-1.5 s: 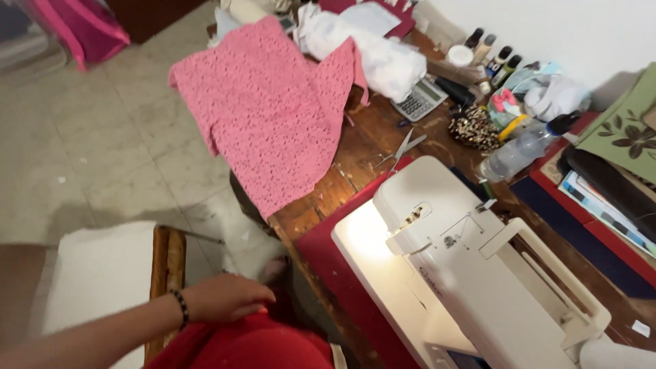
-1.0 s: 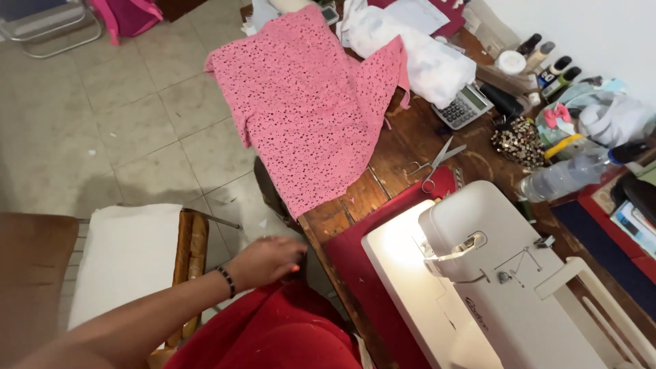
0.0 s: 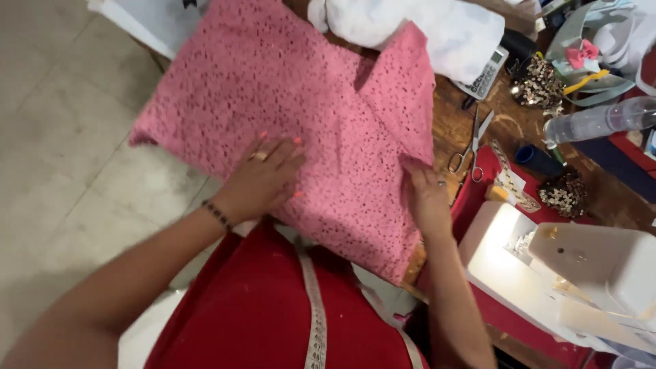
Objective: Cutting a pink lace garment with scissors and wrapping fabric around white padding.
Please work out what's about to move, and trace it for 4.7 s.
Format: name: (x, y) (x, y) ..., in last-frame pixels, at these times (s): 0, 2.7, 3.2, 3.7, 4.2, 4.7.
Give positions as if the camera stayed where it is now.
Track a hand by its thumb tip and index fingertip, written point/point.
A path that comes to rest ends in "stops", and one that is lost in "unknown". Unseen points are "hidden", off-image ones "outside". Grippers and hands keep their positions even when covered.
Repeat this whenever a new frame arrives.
pink lace fabric: (308, 133) (342, 56) (298, 133) (317, 127) (320, 126) (317, 142)
left hand: (293, 187)/(305, 157) outside outside (256, 124)/(272, 102) (243, 176)/(254, 137) (298, 14)/outside
right hand: (404, 182)/(401, 161) outside (502, 182)/(496, 182) (369, 219)/(381, 205) (342, 238)/(352, 221) (426, 151)/(437, 127)

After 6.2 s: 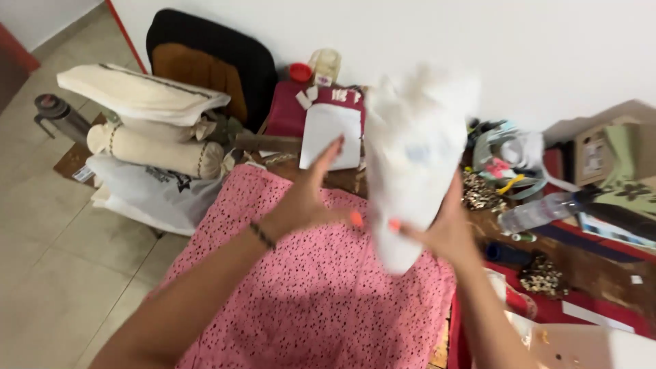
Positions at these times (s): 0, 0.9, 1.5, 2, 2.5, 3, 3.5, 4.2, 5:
white padding roll: (415, 164) (339, 344) (346, 344) (341, 362) (303, 365) (367, 312) (326, 262) (332, 256) (330, 257)
left hand: (354, 226)/(339, 138) outside/(378, 320) outside/(381, 303) outside/(368, 312) outside/(299, 336) (379, 368)/(416, 288) (368, 306)/(413, 267) (366, 302)/(407, 266) (390, 320)/(405, 271)
right hand: (389, 236)/(444, 156) (407, 348)/(379, 324) (381, 324)/(396, 307) outside/(355, 304) outside/(328, 356) (361, 351)/(394, 293) (370, 320)/(382, 287) (394, 211)/(396, 200) (401, 312)/(408, 301)

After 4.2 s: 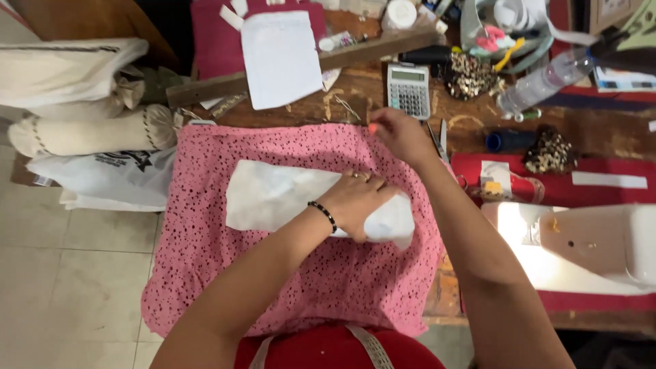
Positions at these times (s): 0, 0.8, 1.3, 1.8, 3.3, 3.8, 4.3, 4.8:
pink lace fabric: (297, 234) (297, 234) (296, 239) (287, 253) (298, 261) (300, 260) (299, 261) (299, 268)
white padding roll: (316, 201) (315, 202) (307, 205) (309, 211) (293, 228) (294, 235) (292, 245) (301, 244)
left hand: (363, 238)/(399, 189) (391, 249)/(398, 195) (388, 245)/(393, 200) (387, 255)/(385, 217) (247, 200)/(250, 191) (241, 215)/(247, 213) (203, 242)/(208, 237) (317, 252)/(330, 208)
right hand: (373, 130)/(373, 116) (400, 239)/(407, 223) (366, 147)/(373, 126) (379, 199)/(376, 198) (341, 244)/(346, 207) (342, 241)/(346, 209) (340, 245)/(344, 219) (342, 252)/(348, 223)

